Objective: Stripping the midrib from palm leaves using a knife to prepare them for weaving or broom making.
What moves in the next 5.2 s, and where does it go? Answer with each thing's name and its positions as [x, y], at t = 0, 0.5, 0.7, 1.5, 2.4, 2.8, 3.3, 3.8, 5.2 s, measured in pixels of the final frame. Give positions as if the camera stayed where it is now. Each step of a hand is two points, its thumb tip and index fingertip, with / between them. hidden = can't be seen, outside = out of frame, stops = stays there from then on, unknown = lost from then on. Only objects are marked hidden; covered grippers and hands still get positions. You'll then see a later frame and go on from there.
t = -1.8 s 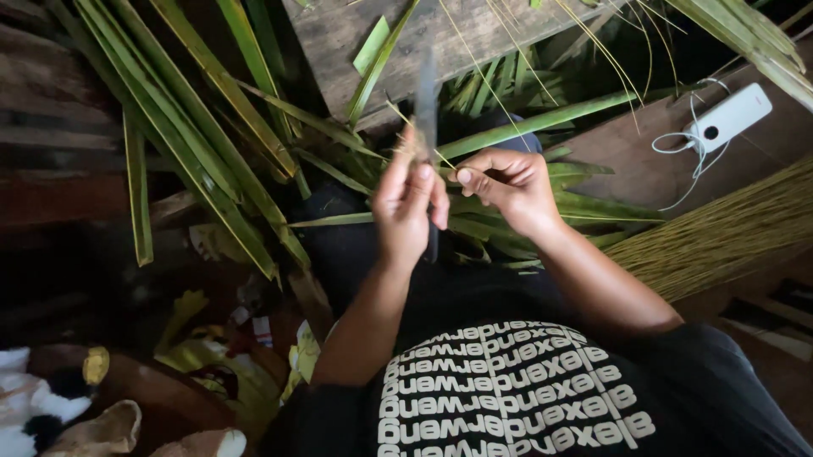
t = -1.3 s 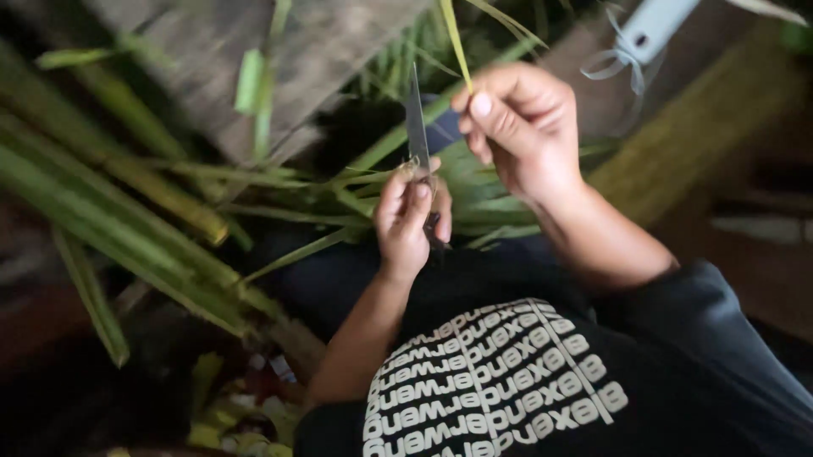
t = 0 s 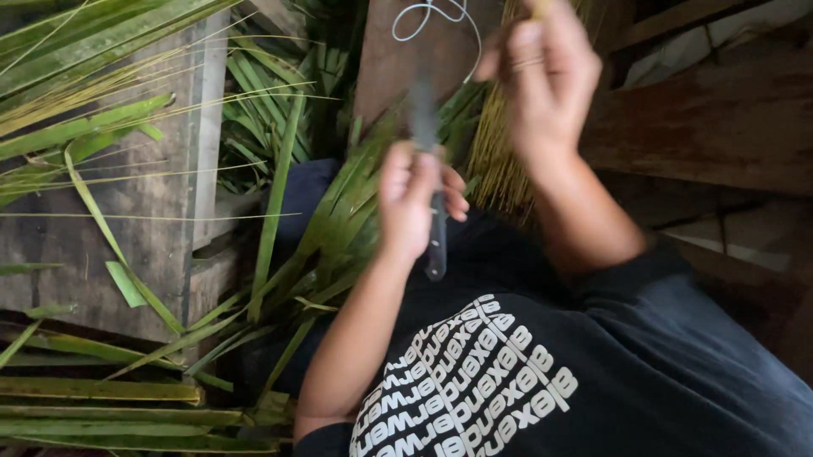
black-handled knife: [428, 171] [541, 176] [518, 171] [501, 169] [419, 180] [403, 176] [422, 178] [438, 179] [377, 156]
thin yellow palm midrib: [533, 13] [603, 50] hidden hidden hidden hidden hidden hidden hidden
green palm leaflet with midrib: hidden hidden hidden hidden hidden [391, 82] [397, 88] [353, 122] [370, 129]
left hand: [430, 158]/[436, 153] [541, 180]/[547, 170] [518, 170]/[518, 165] [520, 197]/[513, 181] [436, 208]/[423, 195] [419, 206]/[416, 201] [417, 205]/[424, 197] [431, 205]/[419, 167] [379, 173]/[363, 146]
right hand: [525, 23]/outside outside [663, 27]/outside [547, 167]/[550, 148] [366, 158]/[385, 155] [410, 155]/[409, 151] [439, 164]/[434, 154] [441, 183]/[438, 187] [463, 202]/[463, 225]

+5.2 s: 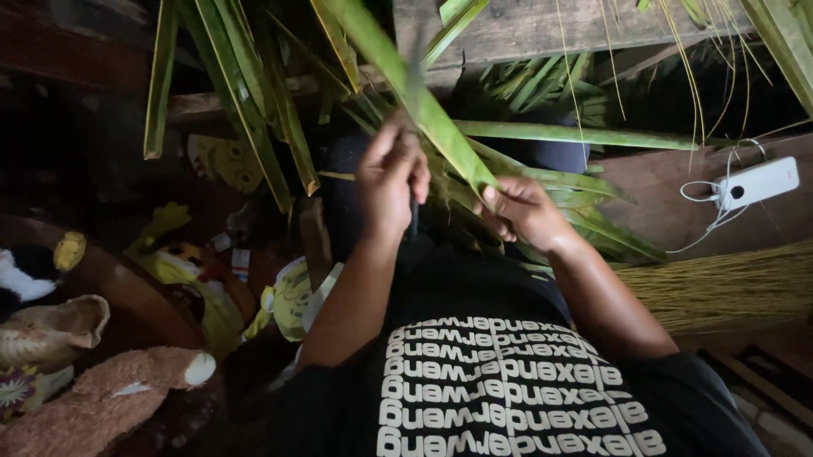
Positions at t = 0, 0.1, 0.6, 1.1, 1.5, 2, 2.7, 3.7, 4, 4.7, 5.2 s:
black-handled knife: [412, 121] [398, 107] [451, 123] [402, 103] [450, 117] [430, 113] [437, 112] [385, 106] [435, 129] [488, 156] [476, 150]
green palm leaflet with midrib: [409, 91] [399, 90] [425, 82] [409, 102] [413, 86] [412, 86] [438, 90] [440, 106] [418, 95] [436, 86] [426, 93]
left hand: [410, 139]/[400, 107] [396, 134]/[386, 105] [447, 156]/[435, 126] [406, 135]/[389, 111] [448, 154]/[431, 120] [432, 141]/[411, 107] [444, 139]/[426, 101] [387, 115]/[383, 96] [439, 138]/[438, 111] [481, 175]/[478, 124] [470, 156]/[469, 118]
right hand: [488, 188]/[482, 212] [490, 193]/[486, 215] [453, 147]/[448, 144] [487, 156]/[486, 160] [464, 135]/[455, 134] [466, 124]/[460, 128] [468, 116]/[465, 122] [521, 152]/[522, 158] [513, 151]/[513, 159] [515, 139]/[501, 135] [504, 138]/[496, 130]

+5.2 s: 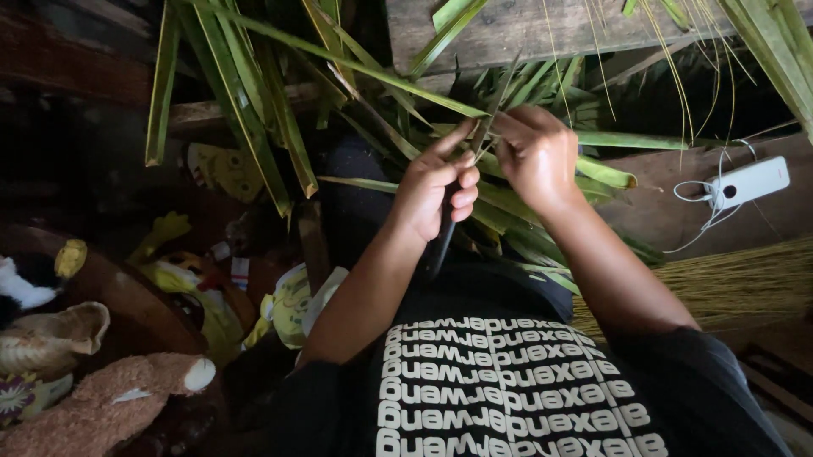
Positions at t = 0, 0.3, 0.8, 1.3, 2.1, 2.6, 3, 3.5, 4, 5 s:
black-handled knife: [475, 150] [474, 140] [437, 124] [443, 122] [460, 126] [431, 107] [457, 117] [440, 115] [453, 123] [422, 107]
green palm leaflet with midrib: [426, 94] [421, 97] [423, 91] [426, 94] [433, 105] [432, 117] [448, 119] [456, 132] stops
left hand: [469, 156]/[468, 119] [468, 154]/[467, 121] [434, 136]/[427, 103] [440, 135]/[432, 102] [457, 151]/[447, 116] [429, 136]/[417, 103] [452, 141]/[444, 110] [440, 134]/[432, 106] [451, 139]/[443, 114] [424, 123]/[416, 99]
right hand: [503, 139]/[495, 130] [497, 141]/[489, 124] [486, 148]/[479, 139] [487, 147]/[479, 133] [469, 139]/[463, 132] [477, 147]/[469, 144] [459, 136]/[450, 131] [484, 151]/[476, 146] [474, 142]/[466, 140] [481, 145]/[475, 138]

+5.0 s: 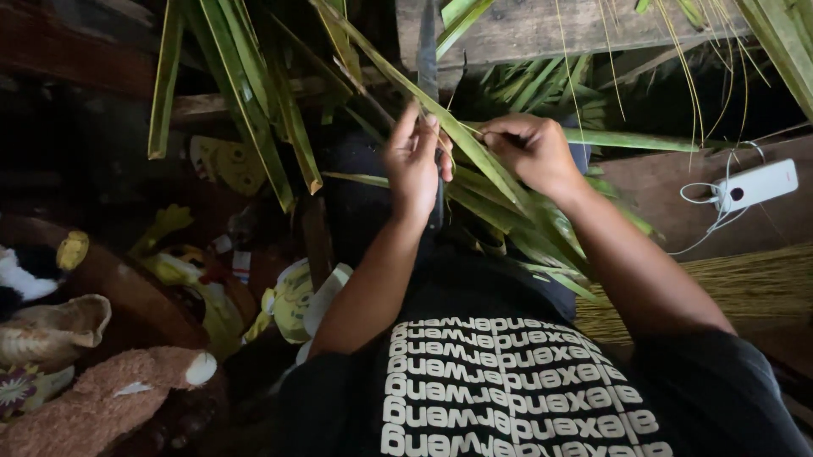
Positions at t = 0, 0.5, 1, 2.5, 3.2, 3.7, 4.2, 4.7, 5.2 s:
black-handled knife: [429, 104] [408, 102] [449, 109] [478, 126] [464, 117] [412, 105] [474, 128] [426, 109] [430, 114]
green palm leaflet with midrib: [464, 126] [458, 123] [462, 107] [501, 97] [480, 122] [480, 123] [478, 113] [476, 121] [476, 129]
left hand: [431, 120]/[423, 96] [407, 114]/[400, 89] [448, 129]/[436, 94] [476, 148]/[464, 95] [459, 143]/[448, 96] [419, 126]/[396, 81] [469, 144]/[460, 91] [431, 138]/[417, 93] [430, 138]/[412, 92]
right hand: [487, 143]/[481, 136] [483, 137]/[477, 131] [466, 111]/[461, 99] [514, 109]/[511, 101] [493, 132]/[491, 127] [500, 134]/[499, 134] [494, 126]/[492, 125] [491, 131]/[492, 127] [490, 134]/[489, 130]

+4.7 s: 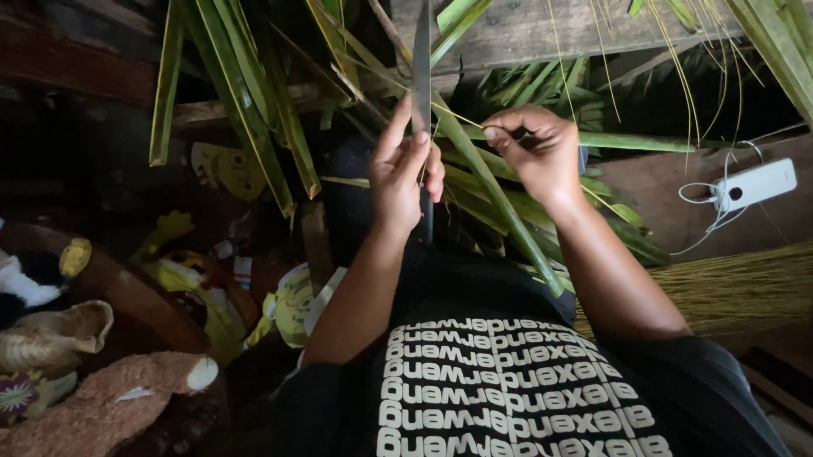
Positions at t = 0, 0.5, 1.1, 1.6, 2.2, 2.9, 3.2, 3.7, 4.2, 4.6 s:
black-handled knife: [422, 112] [427, 117] [421, 115] [381, 114] [439, 135] [490, 151] [472, 153] [487, 151] [483, 153] [473, 140]
left hand: [428, 141]/[414, 97] [426, 141]/[408, 95] [420, 134]/[395, 90] [386, 126]/[354, 93] [437, 142]/[415, 100] [484, 164]/[477, 118] [466, 157]/[460, 113] [484, 169]/[474, 120] [475, 163]/[468, 123] [468, 155]/[455, 111]
right hand: [488, 132]/[489, 129] [487, 136]/[485, 131] [487, 147]/[487, 148] [498, 139]/[495, 135] [480, 131]/[478, 126] [497, 138]/[500, 140] [499, 141]/[500, 142] [496, 142]/[497, 141] [495, 140]/[494, 139] [489, 141]/[489, 135]

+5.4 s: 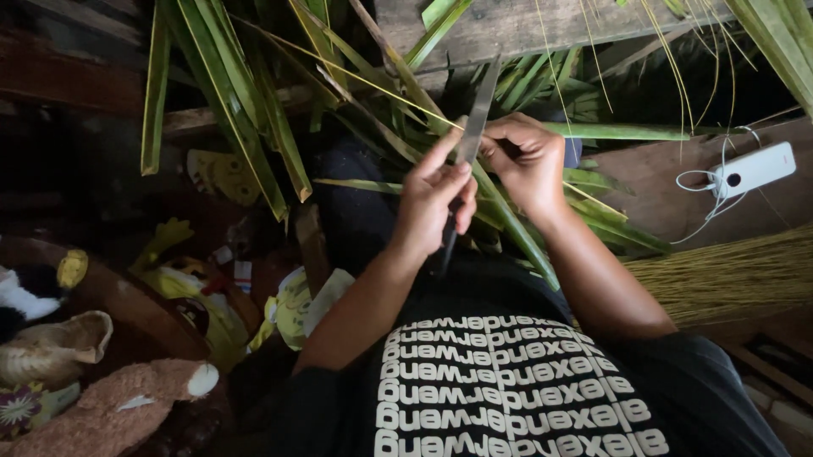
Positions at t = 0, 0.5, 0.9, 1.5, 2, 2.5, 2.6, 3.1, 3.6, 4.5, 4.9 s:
black-handled knife: [467, 152] [472, 155] [468, 155] [462, 146] [379, 125] [437, 145] [466, 152] [430, 145] [450, 146] [432, 136] [396, 123]
left hand: [463, 164]/[454, 121] [471, 172]/[457, 122] [463, 169]/[453, 124] [462, 163]/[450, 118] [385, 131]/[363, 94] [433, 153]/[423, 113] [459, 165]/[451, 125] [435, 149]/[423, 108] [448, 160]/[434, 110] [435, 149]/[428, 113] [403, 134]/[381, 96]

